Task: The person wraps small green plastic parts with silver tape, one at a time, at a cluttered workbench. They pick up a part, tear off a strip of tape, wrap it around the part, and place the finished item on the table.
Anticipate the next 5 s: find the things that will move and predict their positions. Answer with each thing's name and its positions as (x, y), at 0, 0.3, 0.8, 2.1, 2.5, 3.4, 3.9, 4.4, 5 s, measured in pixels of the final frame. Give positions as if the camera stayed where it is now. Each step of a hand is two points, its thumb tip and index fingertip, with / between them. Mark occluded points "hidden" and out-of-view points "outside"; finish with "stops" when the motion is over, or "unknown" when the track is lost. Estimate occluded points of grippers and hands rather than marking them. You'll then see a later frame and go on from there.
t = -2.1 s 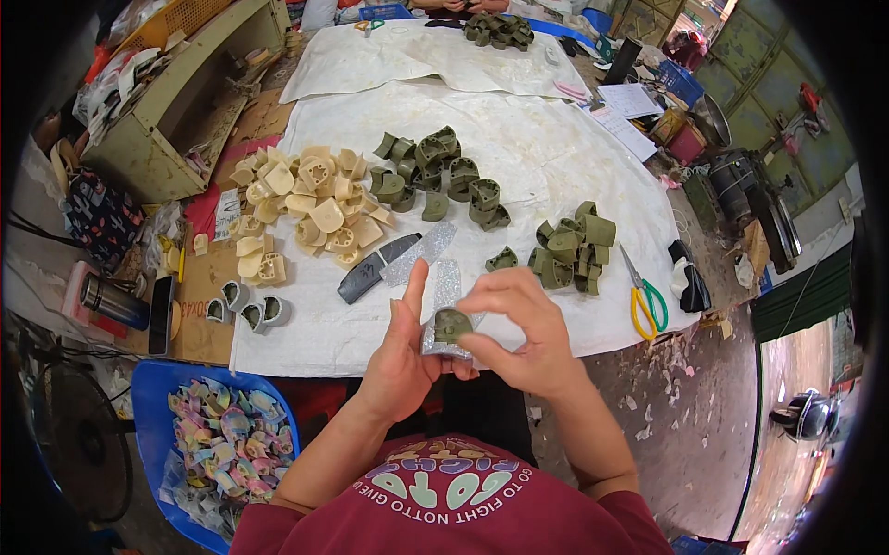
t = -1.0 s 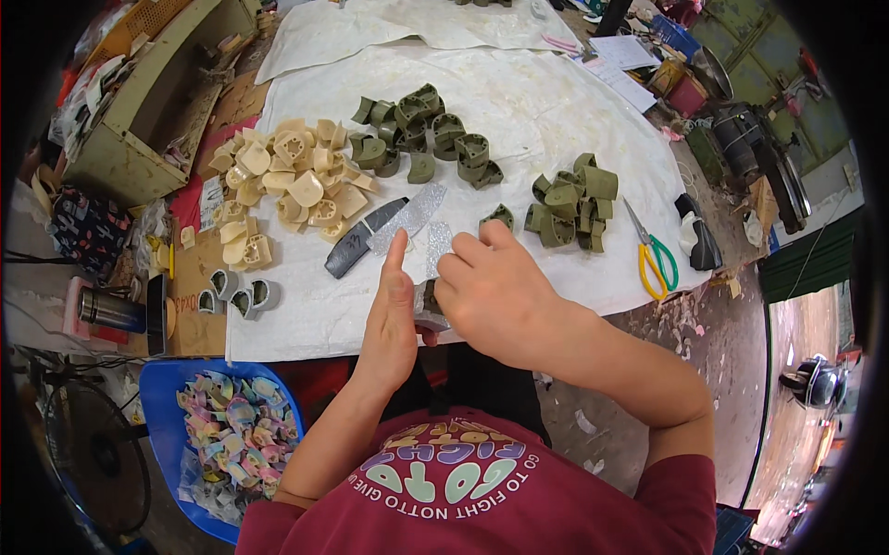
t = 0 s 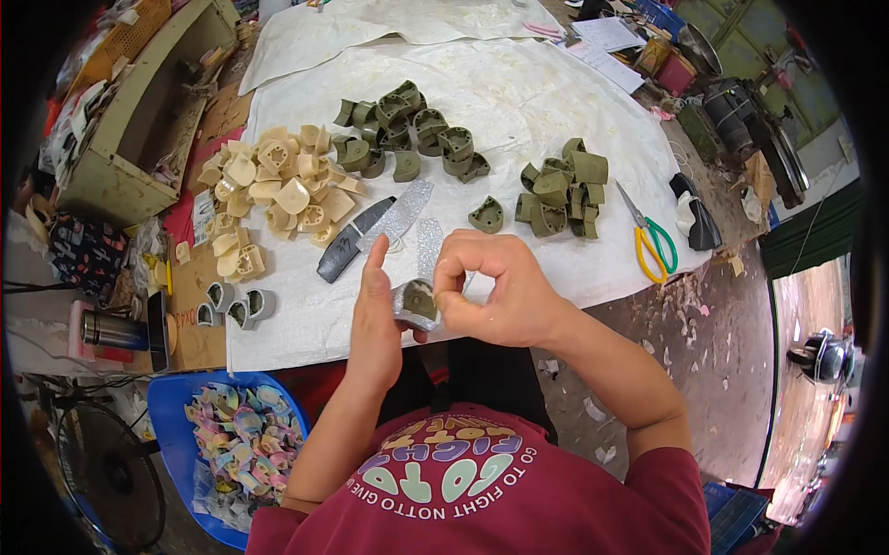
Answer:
green plastic part wrapped in silver tape: (417, 302) (412, 297) (378, 285) (392, 298) (392, 298) (384, 302) (386, 303) (402, 304) (405, 302)
left hand: (372, 269)/(378, 238) (358, 264)/(382, 238) (344, 254)/(374, 236) (356, 265)/(390, 248) (357, 267)/(389, 249) (345, 274)/(376, 256) (347, 278)/(379, 261) (364, 273)/(394, 256) (368, 275)/(397, 259)
right hand: (448, 306)/(460, 303) (494, 348)/(505, 345) (581, 394)/(581, 390) (632, 286)/(625, 286) (629, 285)/(624, 282) (612, 345)/(610, 343) (622, 285)/(615, 281) (635, 328)/(631, 309) (604, 314)/(618, 290)

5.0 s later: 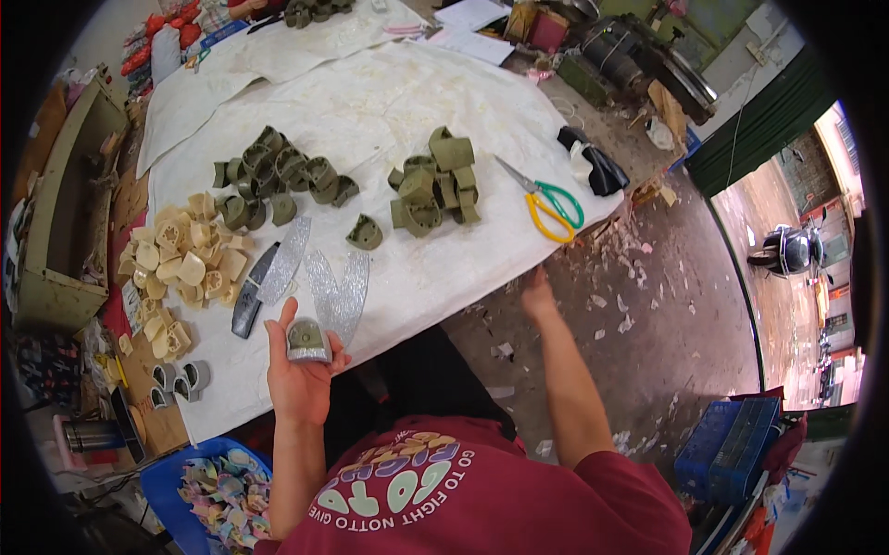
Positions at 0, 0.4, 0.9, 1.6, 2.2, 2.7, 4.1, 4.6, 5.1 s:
green plastic part wrapped in silver tape: (307, 340) (302, 346) (304, 342) (295, 349) (349, 343) (346, 346) (300, 336) (303, 344) (178, 375)
left hand: (263, 327)/(291, 302) (258, 329)/(285, 303) (263, 326)/(290, 303) (255, 331)/(283, 305) (305, 317)/(332, 290) (280, 323)/(317, 287) (280, 320)/(273, 278) (344, 369)/(237, 302) (201, 363)/(152, 347)
right hand: (528, 286)/(536, 257) (547, 296)/(551, 266) (530, 255)/(547, 235) (530, 280)/(533, 263) (369, 398)/(351, 282) (336, 377)/(310, 322) (314, 337)/(289, 314) (320, 349)/(310, 262) (351, 298)/(351, 236)

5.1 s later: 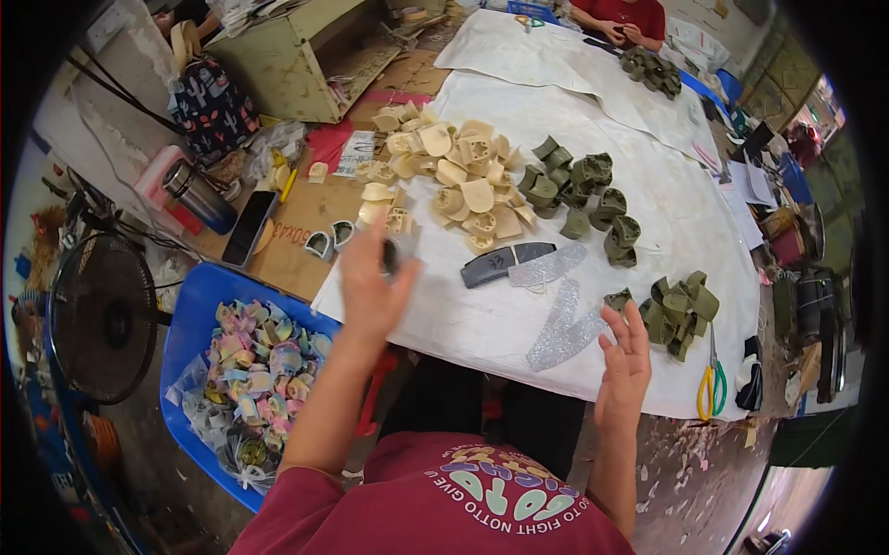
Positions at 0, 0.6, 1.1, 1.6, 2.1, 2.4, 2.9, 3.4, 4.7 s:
green plastic part wrapped in silver tape: (388, 257) (365, 235) stops
left hand: (414, 268)/(390, 213) (552, 329)/(567, 298) (607, 348)/(611, 351) (623, 376)/(632, 362) (637, 430)/(662, 366) (663, 442)/(673, 388) (631, 408)/(628, 401) (553, 391)/(555, 398) (555, 360)/(551, 344)
right hand: (607, 348)/(629, 302) (636, 357)/(624, 308) (650, 384)/(678, 354) (671, 350)/(654, 355) (682, 366)/(653, 336) (681, 391)/(665, 358) (697, 448)/(685, 430) (758, 428)/(739, 417) (595, 407)/(594, 415)

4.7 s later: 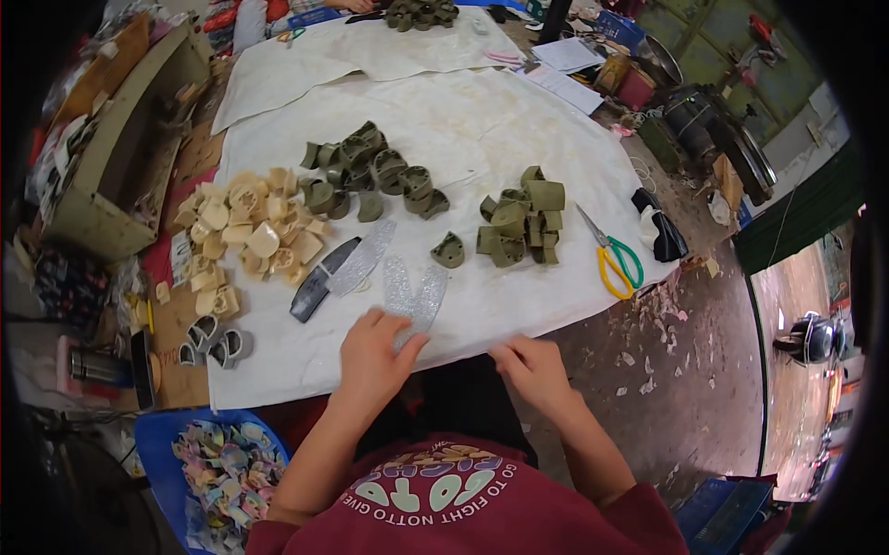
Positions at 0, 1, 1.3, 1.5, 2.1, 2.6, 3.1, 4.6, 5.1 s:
green plastic part: (447, 251) (447, 251) (447, 251) (447, 251) (447, 251) (447, 251) (447, 251) (447, 251) (415, 289)
silver glitter tape strip: (431, 294) (379, 338) (373, 292) (376, 285) (391, 294) (394, 306) (401, 328) (576, 344) (488, 351)
silver glitter tape strip: (399, 287) (378, 337) (370, 287) (376, 280) (392, 290) (393, 296) (396, 308) (298, 299) (298, 299)
left hand: (417, 341)/(404, 329) (345, 339)/(339, 328) (370, 307)/(369, 296) (372, 291)/(371, 282) (384, 296)/(386, 284) (391, 298)/(395, 295) (387, 304)/(396, 307) (422, 260)/(405, 239) (409, 312)/(411, 265)
right hand: (493, 359)/(500, 366) (406, 324)/(392, 313) (383, 294)/(384, 281) (389, 284)/(397, 274) (401, 285)/(398, 287) (400, 287)/(399, 295) (399, 298)/(397, 306) (599, 316)/(583, 303) (476, 324)/(470, 309)

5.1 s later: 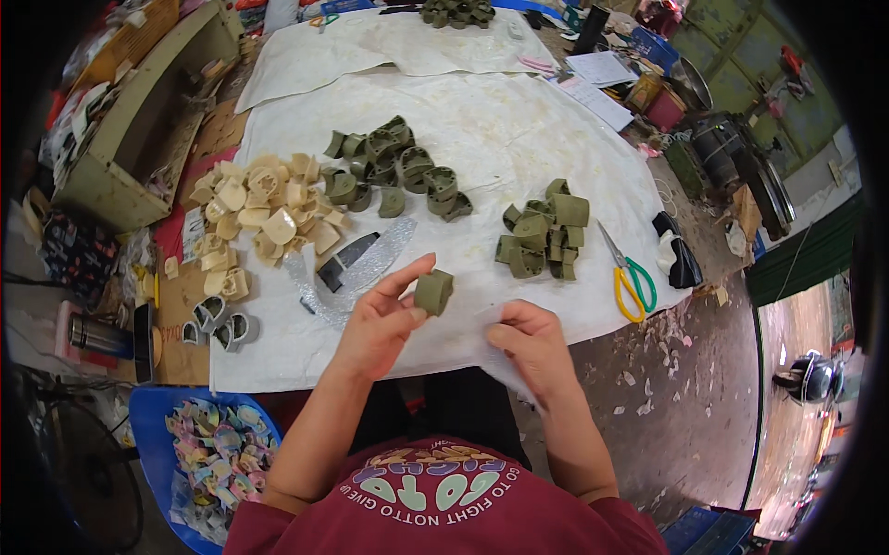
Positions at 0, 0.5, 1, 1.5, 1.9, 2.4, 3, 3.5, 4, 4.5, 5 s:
green plastic part: (433, 291) (379, 302) (388, 319) (387, 317) (388, 318) (390, 314) (439, 344) (429, 321) (446, 345) (431, 341) (442, 357)
silver glitter tape strip: (500, 361) (441, 346) (423, 338) (426, 335) (433, 331) (444, 321) (488, 310) (496, 311) (492, 312) (468, 338) (467, 352)
left hand: (425, 314)/(431, 267) (369, 310)/(371, 265) (374, 334)/(389, 270) (386, 354)/(384, 267) (409, 340)/(382, 265) (406, 328)/(359, 251) (450, 370)/(402, 277) (443, 356)/(411, 299) (448, 383)/(433, 309) (443, 373)/(430, 329) (443, 387)/(445, 332)
right hand: (490, 333)/(486, 317) (431, 346)/(417, 331) (428, 333)/(414, 277) (430, 329)/(418, 277) (431, 329)/(417, 275) (448, 320)/(446, 274) (478, 326)/(461, 316) (457, 326)/(464, 303) (475, 328)/(466, 314) (459, 327)/(460, 307) (466, 334)/(464, 328)

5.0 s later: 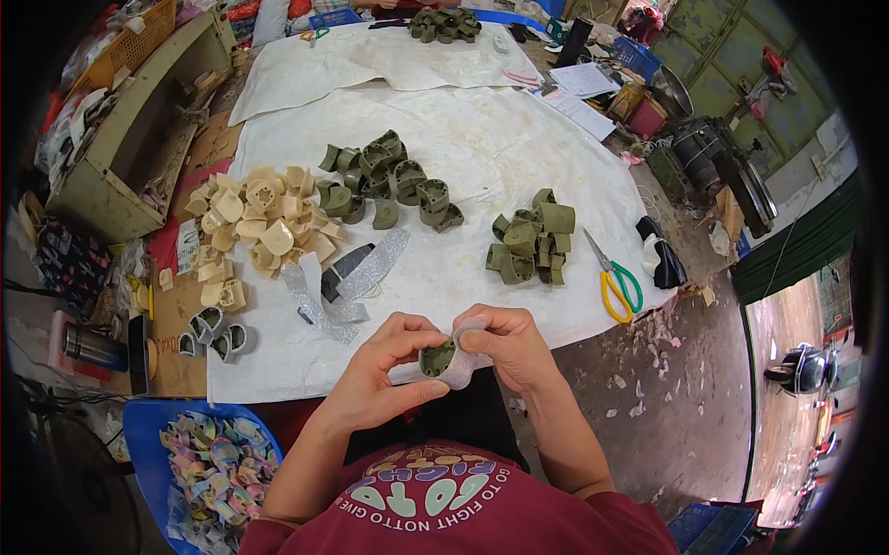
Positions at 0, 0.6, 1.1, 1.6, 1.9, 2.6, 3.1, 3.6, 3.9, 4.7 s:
green plastic part: (440, 361) (422, 347) (426, 347) (431, 355) (430, 346) (436, 318) (421, 333) (426, 335) (421, 327) (415, 326)
silver glitter tape strip: (464, 355) (437, 340) (434, 341) (427, 355) (423, 346) (424, 323) (416, 335) (421, 338) (410, 329) (398, 330)
left hand: (442, 389)/(442, 336) (425, 370)/(427, 316) (423, 378)/(425, 323) (414, 360)/(425, 319) (403, 341)/(420, 305) (433, 346)/(420, 291) (436, 361)/(419, 307) (436, 365)/(421, 316) (425, 355)/(408, 309) (409, 350)/(392, 306)
right hand: (462, 338)/(459, 332) (434, 367)/(442, 352) (431, 359)/(444, 322) (439, 359)/(429, 323) (443, 331)/(431, 311) (453, 308)/(421, 287) (427, 317)/(407, 305) (445, 308)/(413, 310) (438, 311)/(413, 300) (414, 334)/(411, 291)

